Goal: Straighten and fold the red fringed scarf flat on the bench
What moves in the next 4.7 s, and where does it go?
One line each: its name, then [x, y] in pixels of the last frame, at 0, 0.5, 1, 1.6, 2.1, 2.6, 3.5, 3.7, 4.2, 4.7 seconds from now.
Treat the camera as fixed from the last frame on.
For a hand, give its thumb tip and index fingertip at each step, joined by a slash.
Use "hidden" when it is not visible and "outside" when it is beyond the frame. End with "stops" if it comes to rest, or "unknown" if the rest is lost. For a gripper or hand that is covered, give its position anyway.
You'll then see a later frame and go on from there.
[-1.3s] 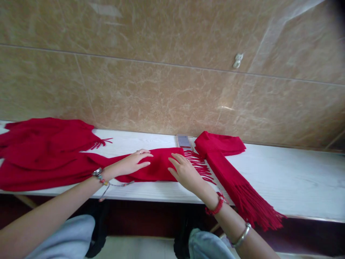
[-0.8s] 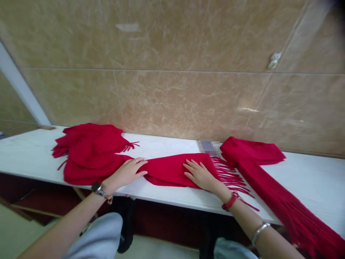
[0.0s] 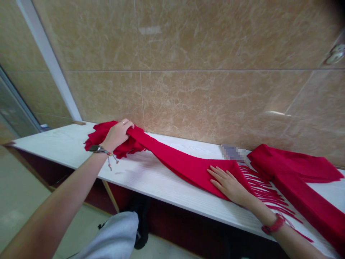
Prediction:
red fringed scarf: [167, 156] [170, 166] [172, 159] [178, 169] [178, 167] [180, 164] [169, 166] [167, 167] [169, 167] [170, 169]
left hand: [126, 133]/[134, 129] [151, 161]/[160, 157] [161, 144]/[166, 142] [171, 175]/[180, 170] [180, 175]/[183, 173] [182, 166]/[182, 169] [137, 164]/[148, 151] [126, 153]/[136, 145] [134, 151]/[143, 140] [154, 176]/[159, 176]
right hand: [212, 181]/[206, 171] [211, 180]/[207, 171] [212, 180]/[207, 171] [211, 188]/[203, 177] [211, 191]/[202, 178] [214, 185]/[207, 179] [213, 185]/[209, 186] [213, 184]/[210, 186] [213, 185]/[209, 185] [213, 188]/[203, 178]

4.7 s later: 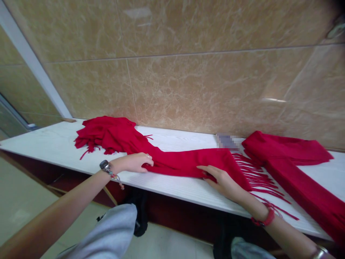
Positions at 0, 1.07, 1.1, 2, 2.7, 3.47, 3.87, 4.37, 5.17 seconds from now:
red fringed scarf: [163, 162] [171, 160] [171, 160] [171, 159] [170, 159] [171, 159] [172, 160] stops
left hand: [147, 170]/[152, 169] [187, 175]/[190, 174] [187, 176]/[190, 174] [184, 174]/[185, 170] [184, 164]/[182, 168] [191, 166]/[194, 170] [187, 175]/[188, 177] unknown
right hand: [206, 177]/[196, 168] [203, 177]/[201, 178] [203, 176]/[201, 178] [205, 174]/[204, 175] [205, 177]/[203, 170] [207, 173]/[205, 173] [208, 181]/[203, 181] [210, 183]/[197, 179] [209, 184]/[200, 183]

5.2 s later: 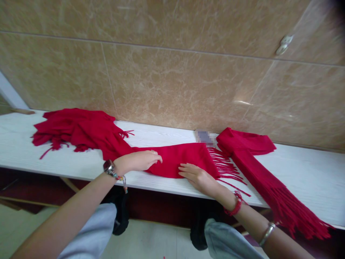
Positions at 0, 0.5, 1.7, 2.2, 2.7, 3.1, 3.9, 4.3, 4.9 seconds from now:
left hand: [155, 163]/[161, 167] [168, 160]/[176, 163] [180, 163]/[183, 155] [176, 158]/[177, 151] [183, 155]/[183, 148] [156, 155]/[156, 147] [147, 154]/[153, 154] [151, 151]/[152, 153] [150, 143]/[153, 146]
right hand: [186, 176]/[178, 175] [186, 176]/[185, 178] [193, 170]/[188, 166] [193, 178]/[186, 170] [193, 177]/[186, 169] [193, 177]/[187, 170] [169, 152]/[166, 147] [168, 155]/[166, 144] [165, 155]/[165, 145]

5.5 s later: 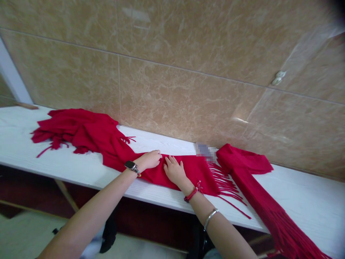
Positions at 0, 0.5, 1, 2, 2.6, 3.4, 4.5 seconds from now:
left hand: [159, 160]/[161, 161] [150, 172]/[159, 164] [143, 172]/[147, 166] [154, 189]/[156, 161] stops
right hand: [165, 164]/[165, 158] [165, 165]/[165, 158] [165, 165]/[166, 158] [178, 173]/[177, 164] [159, 173]/[162, 162] unknown

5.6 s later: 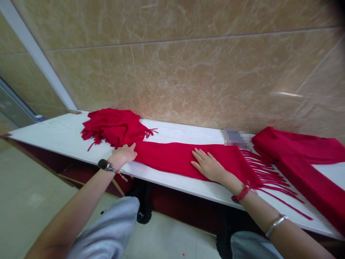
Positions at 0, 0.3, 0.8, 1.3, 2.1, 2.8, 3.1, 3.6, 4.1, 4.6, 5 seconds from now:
red fringed scarf: [162, 157] [162, 157] [163, 157] [164, 156] [164, 156] [165, 158] [166, 156] [170, 155] [171, 155] [169, 156] [167, 155]
left hand: [137, 152]/[133, 144] [130, 148]/[124, 142] [167, 171]/[170, 157] [167, 172]/[170, 176] [158, 168]/[161, 173] [134, 161]/[136, 165] [161, 164]/[164, 165] [165, 164]/[172, 164] [160, 160]/[169, 163] [159, 161]/[166, 162] [152, 162]/[155, 162]
right hand: [192, 163]/[192, 152] [192, 163]/[191, 153] [192, 163]/[192, 152] [192, 162]/[192, 152] [192, 162]/[191, 152] [192, 162]/[192, 152] [193, 159]/[193, 149] [194, 159]/[193, 149] [186, 167]/[180, 158] [177, 171]/[175, 166] [183, 169]/[182, 172]

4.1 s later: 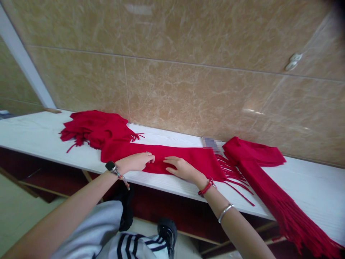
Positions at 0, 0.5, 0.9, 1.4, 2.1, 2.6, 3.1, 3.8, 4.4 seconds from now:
left hand: [144, 163]/[152, 166] [143, 164]/[150, 165] [136, 165]/[139, 165] [133, 171]/[137, 173] [151, 179]/[159, 172] [155, 174]/[158, 172] [152, 171]/[153, 173] [149, 168]/[154, 168] [156, 152]/[159, 150]
right hand: [167, 169]/[162, 161] [159, 173]/[158, 169] [164, 171]/[163, 174] [167, 175]/[165, 178] [167, 178]/[163, 179] [167, 178]/[161, 177] [165, 179]/[159, 175] [164, 174]/[158, 173] [164, 174]/[156, 170]

